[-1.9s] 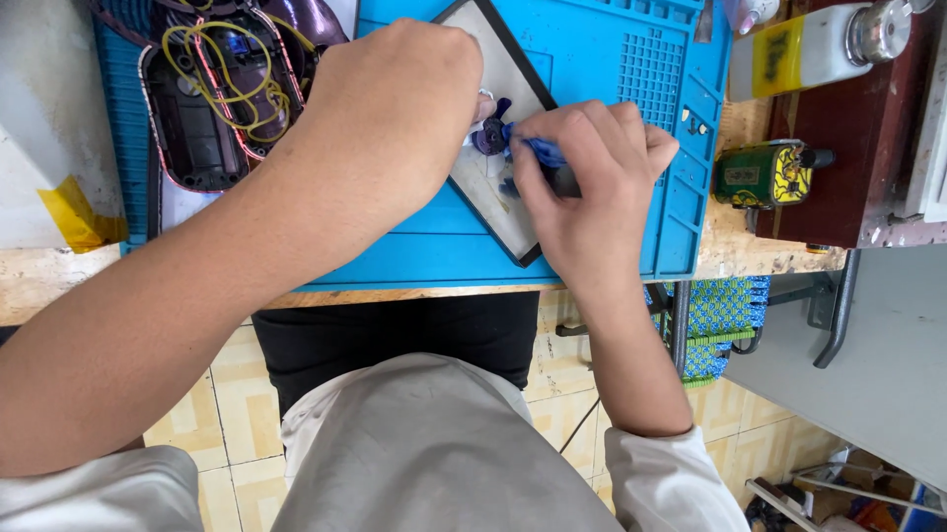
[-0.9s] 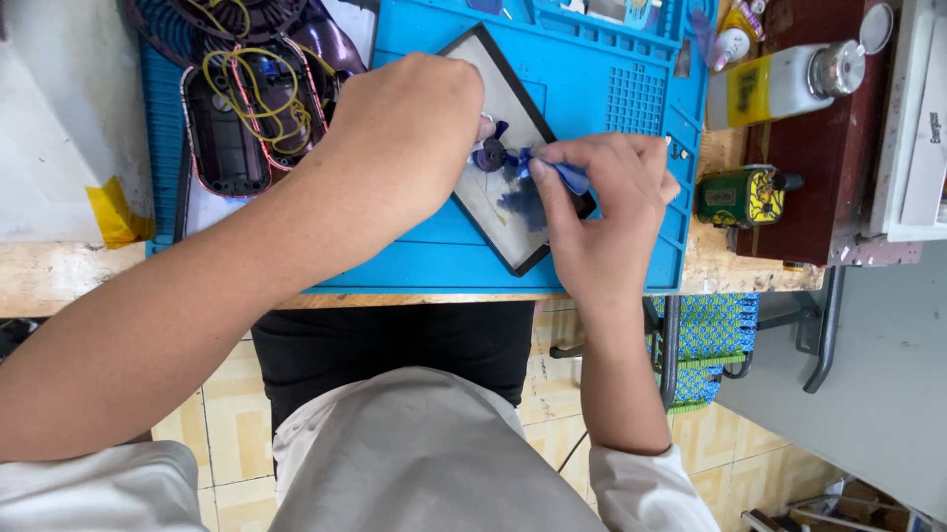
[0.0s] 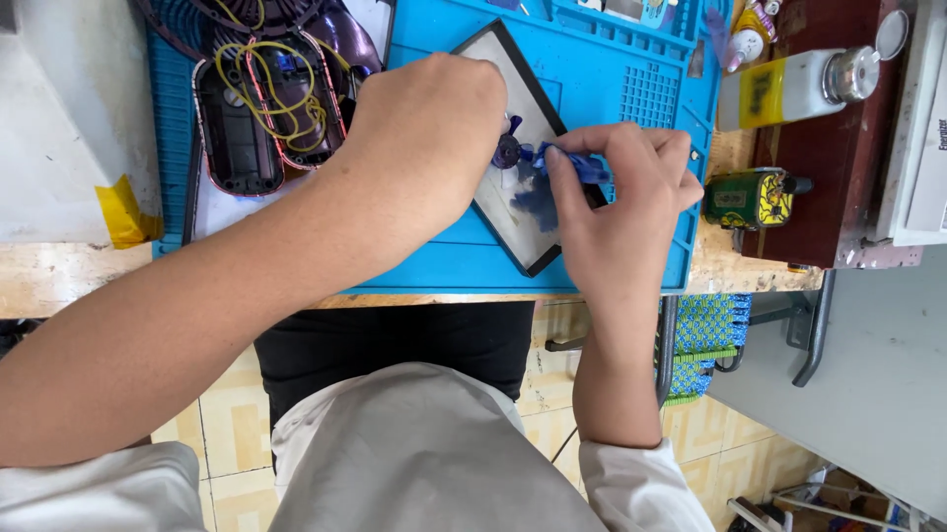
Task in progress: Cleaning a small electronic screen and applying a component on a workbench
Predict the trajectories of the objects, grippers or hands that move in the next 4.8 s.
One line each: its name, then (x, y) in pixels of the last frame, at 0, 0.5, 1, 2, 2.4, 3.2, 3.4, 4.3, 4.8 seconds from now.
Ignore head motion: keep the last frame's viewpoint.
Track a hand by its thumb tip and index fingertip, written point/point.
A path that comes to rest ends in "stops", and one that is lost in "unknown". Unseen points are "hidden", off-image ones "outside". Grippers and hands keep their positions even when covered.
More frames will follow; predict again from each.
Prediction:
blue cleaning cloth: (571, 164) (563, 150) (551, 163) (536, 155) (548, 164) (571, 175) (634, 191) (592, 204) (545, 206)
small purple fan blade: (507, 149) (506, 143) (506, 150) (509, 147) (509, 148) (517, 145) (519, 158) (529, 212) (548, 180)
white wipe: (506, 123) hidden hidden hidden (501, 121) (498, 131) (539, 133) (525, 170) (535, 147)
left hand: (439, 137)/(462, 134) (440, 123)/(456, 130) (457, 121)/(464, 134) (454, 118)/(472, 121) (495, 120)/(459, 131) (513, 114)/(474, 134) (516, 150)/(523, 129) (483, 171)/(478, 204) (514, 149)/(499, 194)
right hand: (554, 155)/(559, 154) (536, 140)/(542, 141) (535, 148)/(537, 155) (550, 156)/(534, 157) (556, 180)/(542, 171) (582, 171)/(579, 176) (640, 191)/(634, 191) (607, 207)/(598, 205) (554, 202)/(546, 204)

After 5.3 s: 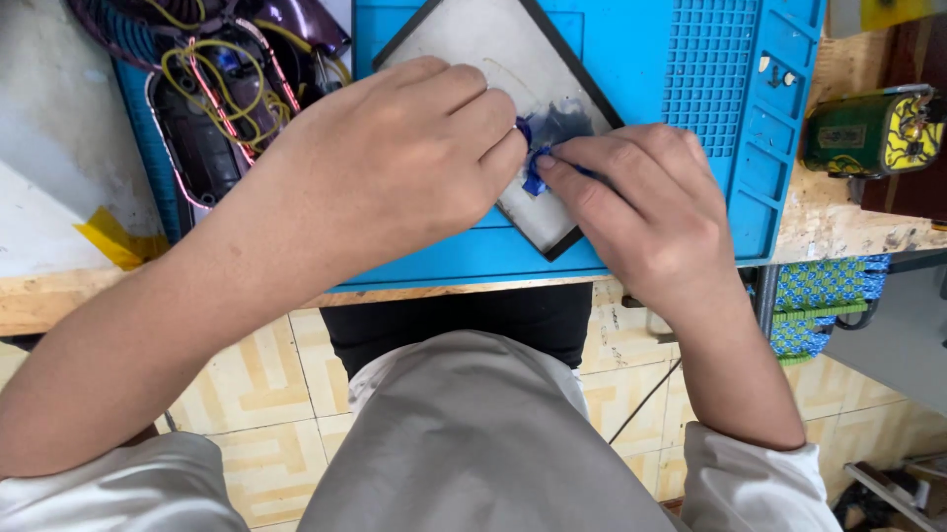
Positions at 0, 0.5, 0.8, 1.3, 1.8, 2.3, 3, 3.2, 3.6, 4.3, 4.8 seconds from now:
blue cleaning cloth: (539, 170) (535, 176) (529, 186) (537, 173) (563, 164) (561, 186) (564, 186) (560, 186) (557, 174) (551, 180) (551, 183)
left hand: (481, 113)/(461, 167) (482, 118)/(468, 159) (481, 130)/(473, 166) (480, 132)/(466, 171) (472, 116)/(460, 164) (479, 120)/(468, 165) (482, 133)/(475, 170) (479, 133)/(475, 172) (476, 133)/(472, 166) (460, 121)/(458, 167) (462, 125)/(459, 168)
right hand: (564, 169)/(545, 166) (545, 159)/(537, 155) (533, 162)/(533, 165) (527, 170)/(535, 161) (547, 153)/(543, 152) (546, 180)/(539, 174) (550, 192)/(531, 174) (547, 187)/(533, 176) (555, 176)/(532, 167) (543, 183)/(518, 169) (545, 186)/(525, 175)

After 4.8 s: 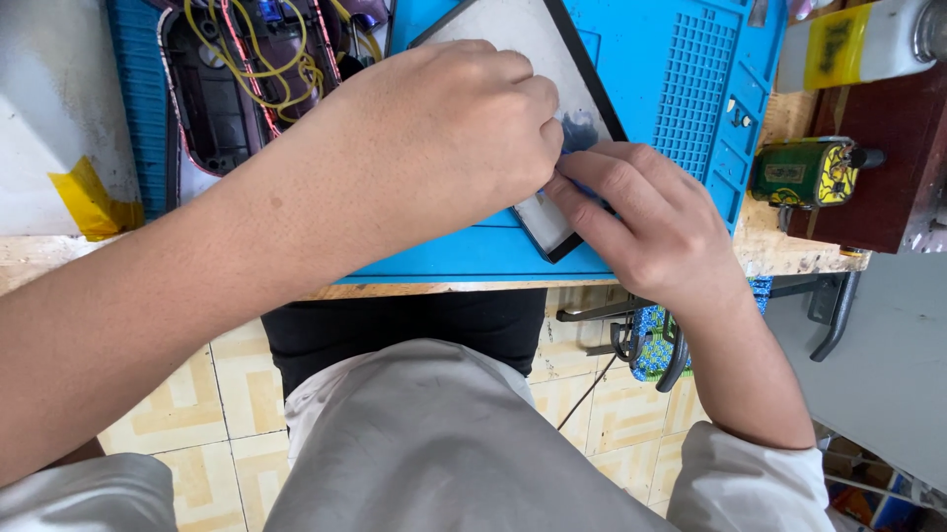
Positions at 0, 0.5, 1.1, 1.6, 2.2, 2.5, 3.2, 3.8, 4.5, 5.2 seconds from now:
blue cleaning cloth: (579, 186) (582, 178) (587, 167) (620, 172) (573, 148) (580, 145) (634, 106) (639, 134) outside outside
small purple fan blade: hidden hidden (532, 171) (544, 153) (528, 138) (531, 145) (528, 153) (529, 141) (545, 131) (548, 144)
white wipe: hidden hidden hidden (531, 138) (506, 117) (510, 124) (495, 138) (504, 116) (522, 97) (526, 104)
left hand: (493, 124)/(486, 165) (494, 121)/(484, 156) (490, 124)/(493, 149) (511, 148)/(497, 132) (505, 125)/(481, 130) (501, 133)/(500, 117) (493, 140)/(504, 125) (506, 122)/(522, 100) (532, 99)/(545, 66) (532, 117)/(535, 98)
right hand: (574, 189)/(552, 177) (568, 191)/(541, 172) (595, 173)/(584, 173) (639, 170)/(633, 170) (569, 143)/(568, 126) (559, 145)/(564, 137) (620, 99)/(644, 79) (612, 151)/(645, 118) outside outside

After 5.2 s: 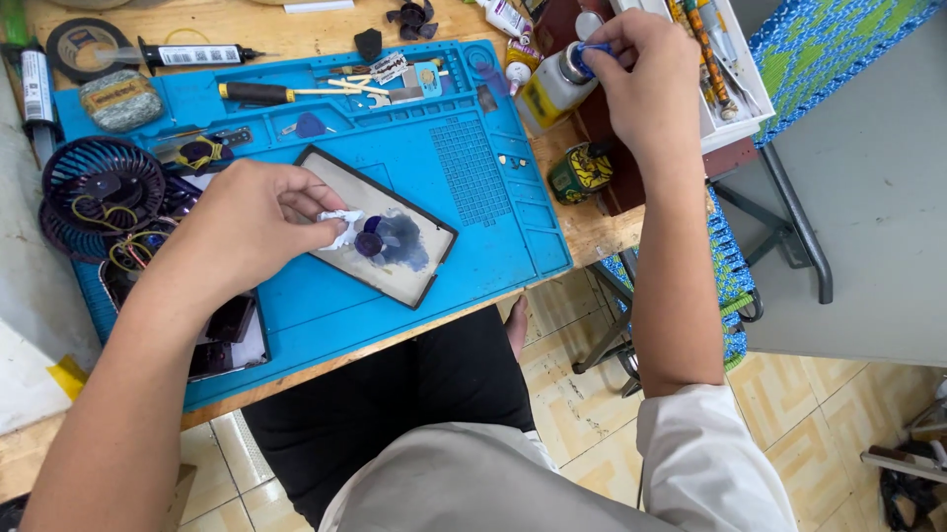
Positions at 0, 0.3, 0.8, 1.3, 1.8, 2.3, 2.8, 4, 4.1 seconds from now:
blue cleaning cloth: (590, 56) (496, 171) (375, 242) (378, 238) (364, 229) (387, 252) (362, 248) (345, 244) (341, 247)
right hand: (588, 49)/(592, 50) (494, 164)/(494, 162) (365, 241)/(369, 238) (374, 235)/(381, 235) (359, 227)/(364, 225) (388, 248)/(388, 247) (358, 241)/(364, 242) (336, 240)/(342, 237) (334, 241)/(340, 241)

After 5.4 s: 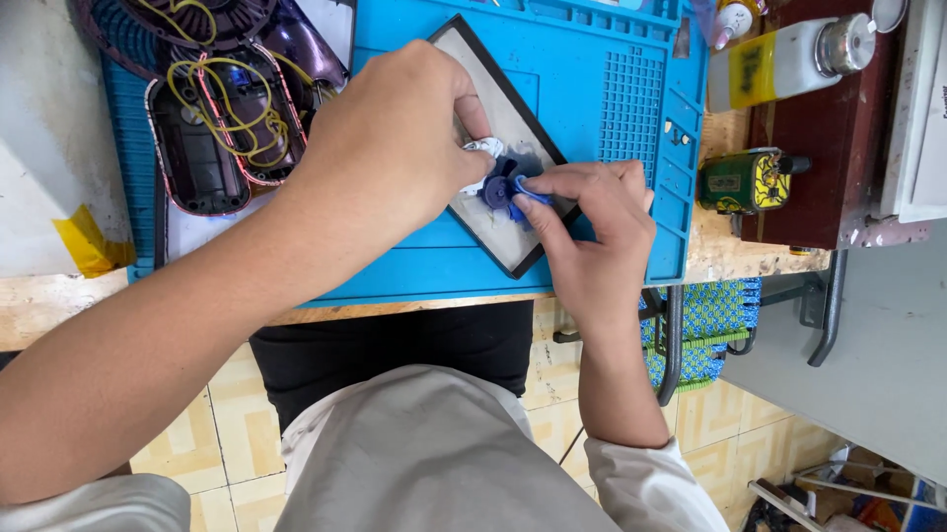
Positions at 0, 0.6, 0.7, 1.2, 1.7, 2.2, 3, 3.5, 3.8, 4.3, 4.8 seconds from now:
blue cleaning cloth: (524, 195) (532, 197) (507, 195) (511, 205) (513, 202) (523, 212) (512, 230) (529, 240) (502, 230) (534, 238) (511, 236)
small purple fan blade: (499, 188) (491, 197) (486, 197) (488, 199) (491, 195) (504, 216) (499, 219) (511, 218) (499, 213) stops
white wipe: (484, 155) (485, 153) (484, 153) (483, 162) (482, 170) (502, 184) (493, 187) stops
left hand: (472, 167)/(477, 146) (475, 171)/(481, 147) (468, 170)/(480, 145) (477, 167)/(484, 155) (447, 145)/(464, 162) (504, 190)/(487, 177) (504, 195)/(484, 185) (504, 195)/(494, 182) (503, 197)/(479, 188) (500, 195)/(500, 187) (495, 194)/(481, 191)
right hand: (517, 191)/(529, 189) (520, 196)/(527, 195) (501, 192)/(506, 193) (507, 201)/(512, 200) (512, 197)/(518, 195) (520, 204)/(530, 200) (501, 226)/(517, 224) (528, 236)/(548, 241) (503, 237)/(503, 226) (550, 245)/(548, 238) (522, 240)/(508, 231)

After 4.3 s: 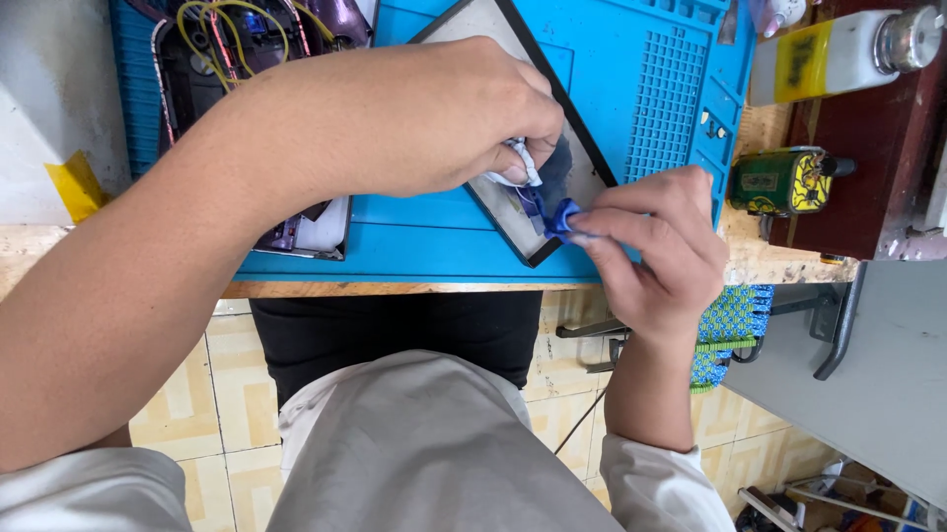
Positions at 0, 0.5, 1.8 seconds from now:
blue cleaning cloth: (562, 220) (538, 216) (560, 202)
left hand: (527, 173)/(527, 165) (522, 172)/(506, 168) (530, 158)/(527, 158)
right hand: (580, 228)/(577, 222) (550, 222)/(534, 211) (578, 227)/(559, 211)

